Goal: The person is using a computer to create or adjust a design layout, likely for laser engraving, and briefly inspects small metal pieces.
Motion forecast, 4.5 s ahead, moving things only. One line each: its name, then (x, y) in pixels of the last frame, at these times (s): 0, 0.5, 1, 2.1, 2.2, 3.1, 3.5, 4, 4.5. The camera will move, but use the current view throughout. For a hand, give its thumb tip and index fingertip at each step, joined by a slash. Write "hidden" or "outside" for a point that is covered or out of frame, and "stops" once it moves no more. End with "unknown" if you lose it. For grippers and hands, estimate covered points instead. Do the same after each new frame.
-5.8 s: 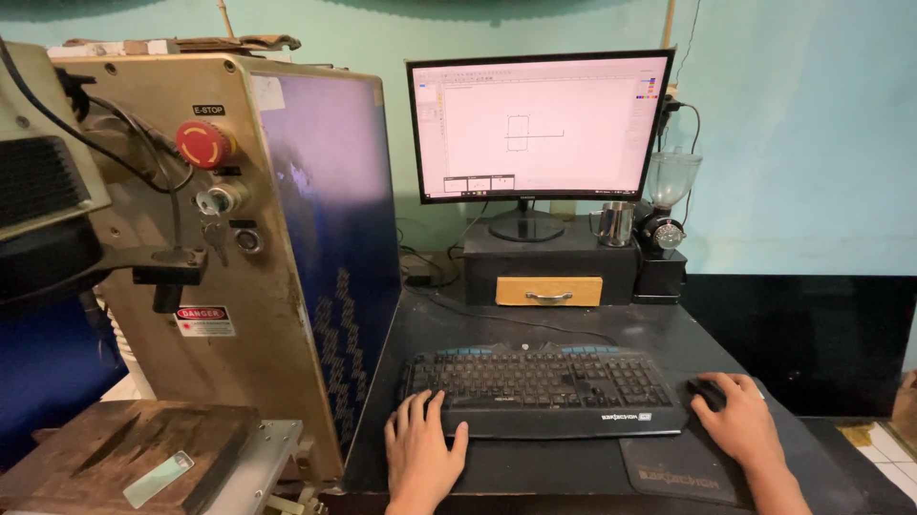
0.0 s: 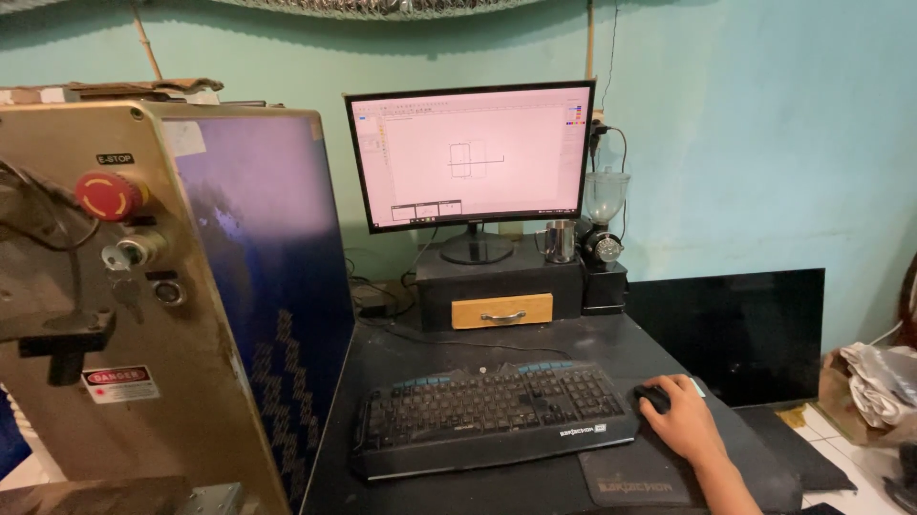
small thin metal plate: hidden outside outside hidden hidden (507, 390) (539, 400) (546, 399) (458, 426)
small thin metal plate: (698, 386) (698, 386) (698, 386) (680, 389) (678, 392) (712, 366) (609, 391) (560, 393) (633, 387)
right hand: (642, 399)/(644, 388) (699, 374)/(687, 375) (701, 386)/(704, 402) (679, 387)/(681, 384) (676, 390)/(679, 387) (712, 376)/(712, 376) (610, 401)/(609, 395) (557, 407)/(554, 401) (637, 395)/(626, 397)

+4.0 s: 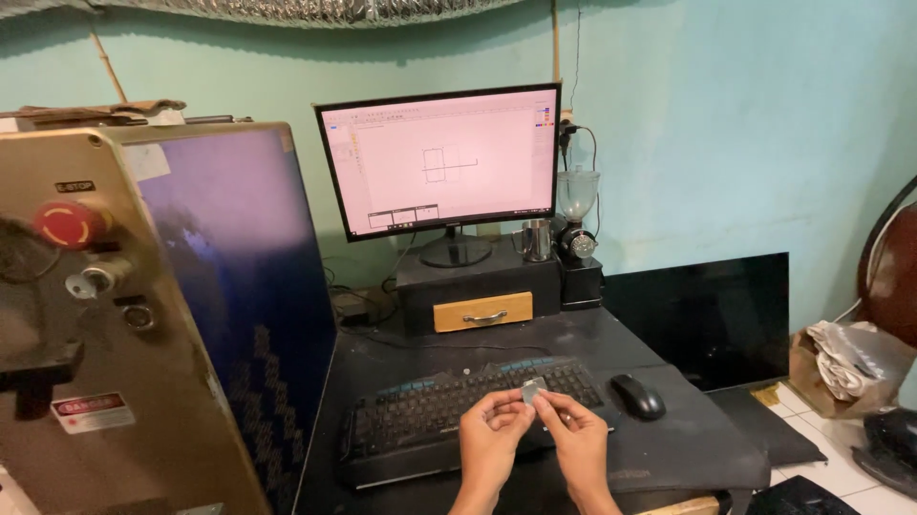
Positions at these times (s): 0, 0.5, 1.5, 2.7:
small thin metal plate: (527, 393) (444, 426) stops
small thin metal plate: (539, 386) (609, 376) (764, 420) (761, 417)
left hand: (533, 405)/(527, 395) (454, 429)/(457, 416) (438, 431)/(445, 426) (440, 433)/(447, 428)
right hand: (538, 400)/(535, 394) (614, 384)/(604, 386) (764, 421)/(760, 424) (759, 418)/(753, 420)

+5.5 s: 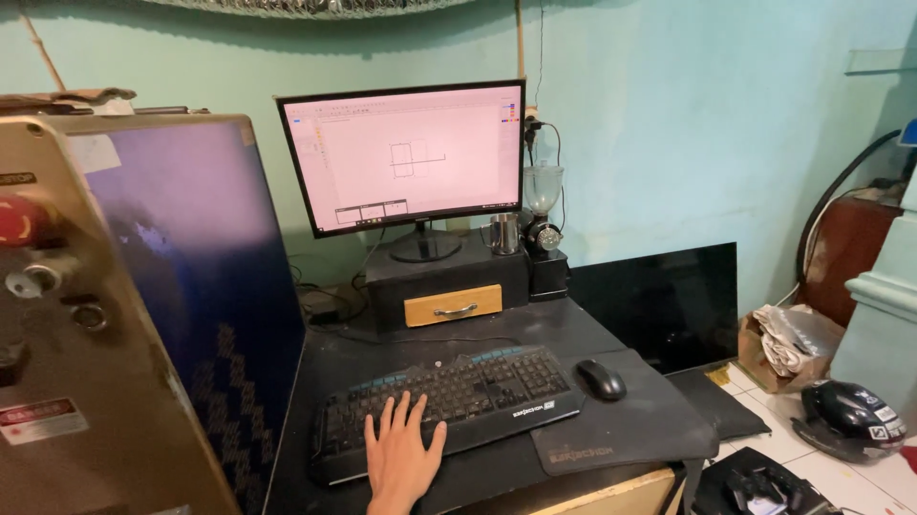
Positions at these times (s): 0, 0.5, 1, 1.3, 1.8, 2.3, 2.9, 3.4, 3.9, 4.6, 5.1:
black computer mouse: (600, 379) (600, 379) (600, 379) (600, 379) (598, 370) (600, 370) (605, 374) (812, 470) (741, 423) (617, 372) (615, 374)
left hand: (446, 420)/(423, 398) (447, 420)/(423, 399) (448, 421)/(424, 399) (448, 420)/(425, 400) (449, 421)/(426, 399) (450, 423)/(427, 404) (452, 429)/(432, 401) (592, 440)/(576, 407) (553, 431)/(537, 400) (458, 426)/(433, 408) (455, 427)/(431, 408)

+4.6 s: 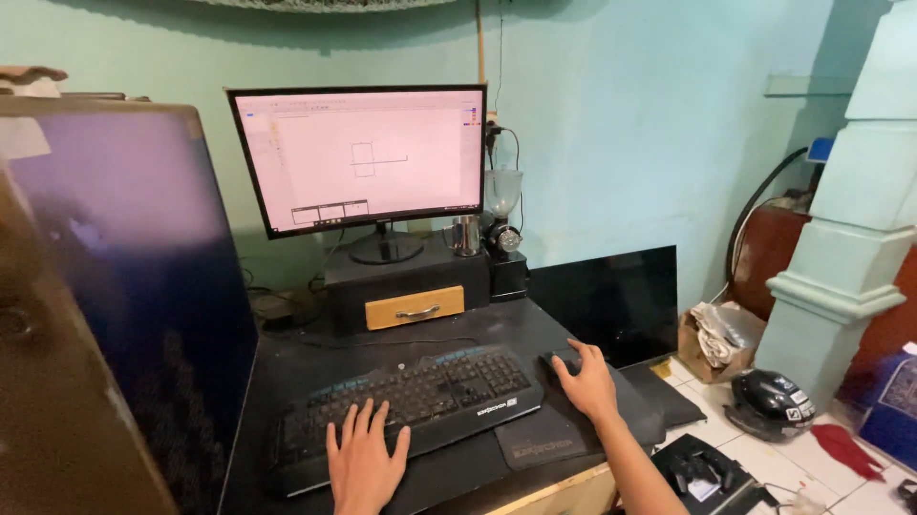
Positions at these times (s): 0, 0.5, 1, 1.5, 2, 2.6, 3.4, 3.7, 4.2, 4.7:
left hand: (410, 424)/(385, 408) (407, 425)/(383, 408) (412, 425)/(385, 410) (408, 426)/(385, 402) (411, 422)/(390, 403) (414, 420)/(413, 407) (411, 432)/(405, 422) stops
right hand: (555, 358)/(568, 341) (558, 357)/(570, 343) (563, 357)/(574, 345) (545, 370)/(552, 348) (545, 369)/(551, 344) (547, 367)/(550, 352) stops

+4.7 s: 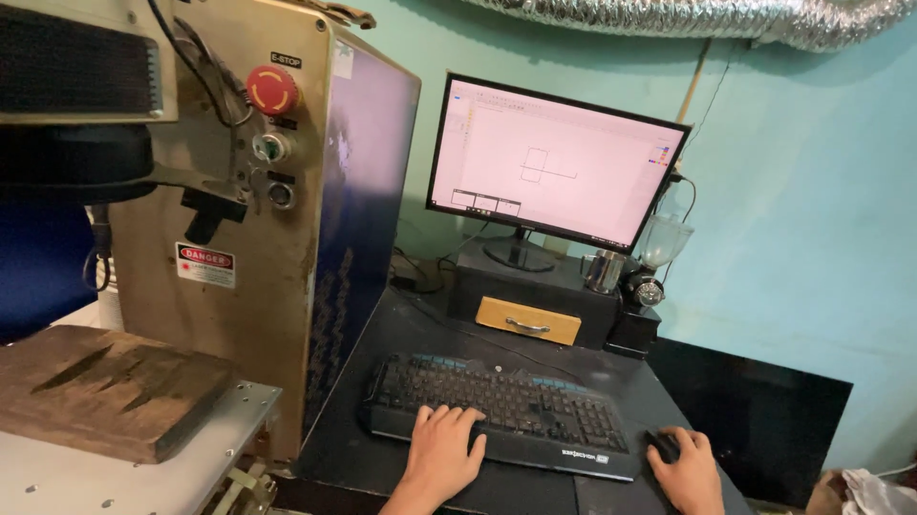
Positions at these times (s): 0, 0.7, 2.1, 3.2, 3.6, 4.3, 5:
left hand: (486, 435)/(483, 420) (487, 436)/(482, 419) (487, 437)/(483, 423) (484, 436)/(479, 425) (485, 436)/(480, 425) (486, 437)/(481, 424) (544, 437)/(551, 417)

